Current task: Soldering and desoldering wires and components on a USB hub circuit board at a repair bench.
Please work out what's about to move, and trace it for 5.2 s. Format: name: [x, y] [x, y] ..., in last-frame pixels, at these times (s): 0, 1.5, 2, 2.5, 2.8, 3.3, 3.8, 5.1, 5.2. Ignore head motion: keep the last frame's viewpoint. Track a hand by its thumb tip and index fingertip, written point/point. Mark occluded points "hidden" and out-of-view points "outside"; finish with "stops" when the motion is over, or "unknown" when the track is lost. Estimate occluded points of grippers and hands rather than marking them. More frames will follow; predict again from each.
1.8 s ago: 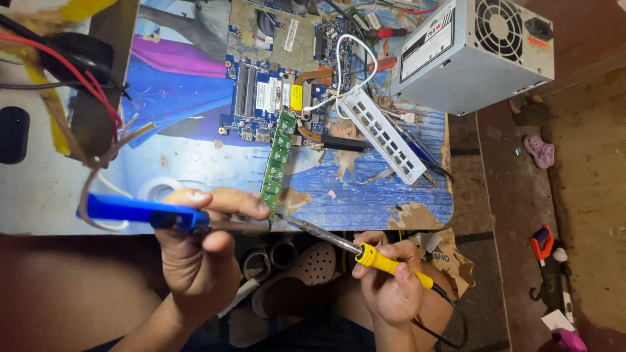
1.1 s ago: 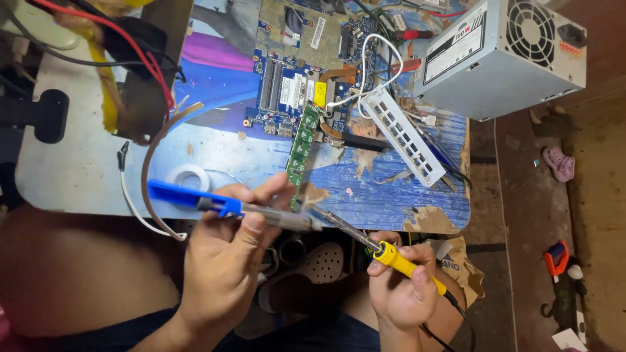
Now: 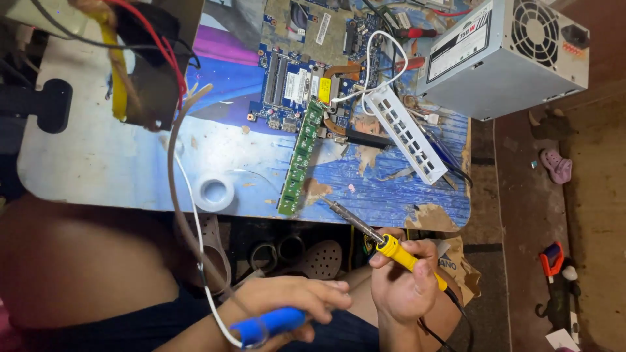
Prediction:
yellow-handled soldering iron: [388, 245] [398, 244] stops
blue desoldering pump: [274, 323] outside [146, 285] [145, 205] [142, 164] [148, 151] [151, 159] outside outside
white and brown spliced cable: [230, 293] [262, 226] [262, 226] [262, 226] [262, 226] [238, 240] [222, 233] hidden hidden
left hand: [311, 326]/[324, 313] [68, 186]/[51, 207] [230, 265]/[194, 234] [180, 194]/[172, 194] [174, 174]/[125, 200] [157, 169]/[120, 205] [151, 182]/[130, 208] outside outside
right hand: [421, 262]/[405, 247] [431, 261]/[416, 247] [432, 260]/[417, 245] stops

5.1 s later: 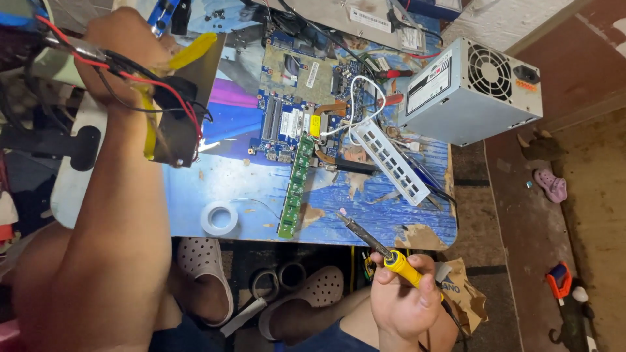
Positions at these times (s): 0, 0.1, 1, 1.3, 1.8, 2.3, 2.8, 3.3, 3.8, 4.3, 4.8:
yellow-handled soldering iron: [395, 261] [395, 262] [393, 262] [398, 259] [396, 261] [386, 262] [388, 262] [382, 259] [365, 261] [344, 262] [346, 259]
blue desoldering pump: [159, 20] [159, 25] [169, 254] [279, 247] [225, 196] [197, 193] [169, 232] [168, 242] [199, 250] [177, 272] [158, 271]
long green USB hub circuit board: [296, 187] [296, 187] [296, 187] [295, 187] [272, 177] [264, 179] stops
white tape roll: [219, 218] [219, 218] [219, 218] [219, 218] [172, 186] [155, 173] stops
left hand: [166, 35]/[141, 53] [166, 39]/[143, 59] [172, 266]/[176, 233] [279, 256]/[271, 212] [214, 218]/[229, 191] [208, 199]/[211, 185] [192, 229]/[184, 220] [174, 260]/[173, 229] [198, 275]/[207, 243] [200, 279]/[190, 254] [179, 281]/[173, 253]
right hand: [427, 275]/[411, 262] [427, 275]/[411, 262] [426, 277]/[409, 263] [431, 276]/[414, 262] [428, 278]/[412, 263] [416, 280]/[402, 262] [417, 283]/[404, 264] [405, 292]/[398, 267] [386, 295]/[379, 271] [365, 292]/[358, 270] [365, 288]/[357, 268]

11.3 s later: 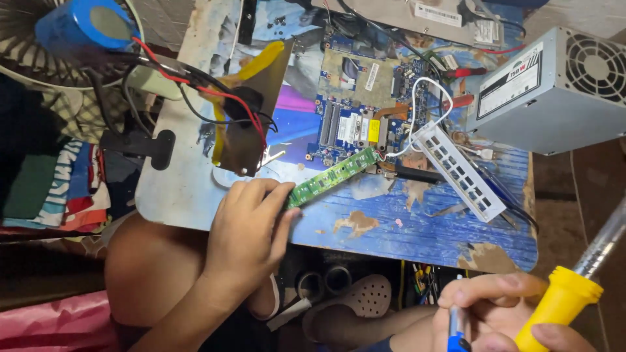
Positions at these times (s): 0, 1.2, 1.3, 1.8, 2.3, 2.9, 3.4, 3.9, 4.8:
yellow-handled soldering iron: [572, 288] [470, 263] [453, 269] [486, 278] [454, 278] [371, 272] [368, 268] stops
blue desoldering pump: [457, 337] [379, 336] [367, 344] [269, 310] [224, 251] [209, 210] [210, 204] [217, 199] [220, 195]
long green USB hub circuit board: [332, 178] [354, 187] stops
left hand: [295, 212]/[290, 190] [352, 327]/[357, 292] [366, 330]/[365, 307] [297, 316]/[303, 297] [231, 279]/[250, 242] [186, 218]/[216, 201] [176, 215]/[213, 200] [187, 208]/[222, 194] [192, 202]/[223, 189]
right hand: [514, 301]/[482, 290] [401, 312]/[440, 315] [385, 318]/[427, 325] [449, 337]/[424, 290] [441, 300]/[467, 334] [393, 306]/[388, 277] [389, 301]/[383, 274] [390, 303]/[382, 274] [369, 294]/[383, 270]

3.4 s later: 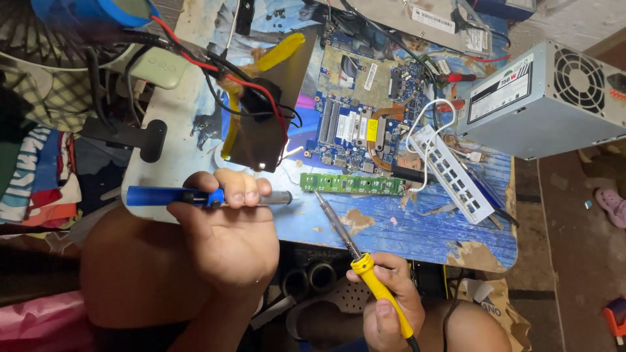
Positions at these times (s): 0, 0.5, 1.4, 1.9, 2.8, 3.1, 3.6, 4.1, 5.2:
blue desoldering pump: [210, 198] [217, 193] [220, 189] [220, 190] [218, 187] [218, 189] [250, 215] [258, 210] [259, 212]
left hand: [174, 209]/[214, 193] [185, 202]/[223, 188] [191, 195]/[223, 183] [189, 196]/[223, 184] [185, 195]/[221, 181] [209, 199]/[219, 176] [268, 228]/[263, 207] [277, 222]/[267, 202] [283, 221]/[273, 207]
right hand: [383, 297]/[378, 271] [385, 299]/[376, 270] [365, 290]/[379, 267] [371, 288]/[381, 267] [369, 287]/[378, 266] [368, 288]/[378, 267] [367, 287]/[377, 265] [367, 288]/[377, 266] [369, 283]/[374, 266]

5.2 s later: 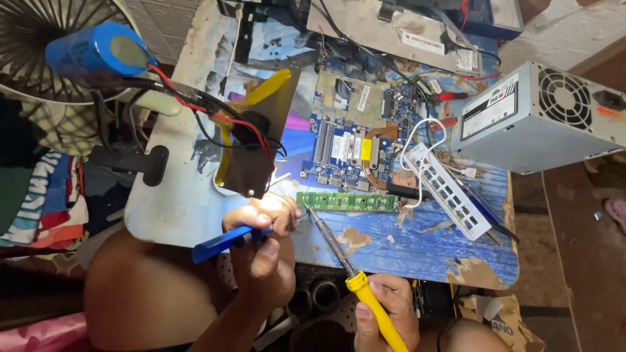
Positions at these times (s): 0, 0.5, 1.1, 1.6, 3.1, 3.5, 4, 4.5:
yellow-handled soldering iron: [357, 282] [357, 282] [380, 291] [420, 286] [361, 286] [355, 284] stops
blue desoldering pump: [252, 234] [256, 236] [221, 278] [323, 294] [223, 249] [236, 229] [238, 225] [240, 224]
left hand: [275, 242]/[266, 228] [279, 242]/[274, 233] [242, 287]/[244, 274] [332, 309]/[341, 262] [242, 253]/[228, 239] [257, 230]/[242, 221] [262, 226]/[247, 216] [264, 225]/[248, 214]
right hand: [366, 301]/[371, 284] [365, 301]/[372, 284] [389, 316]/[396, 293] [409, 316]/[384, 282] [380, 316]/[368, 288] [373, 311]/[361, 286] stops

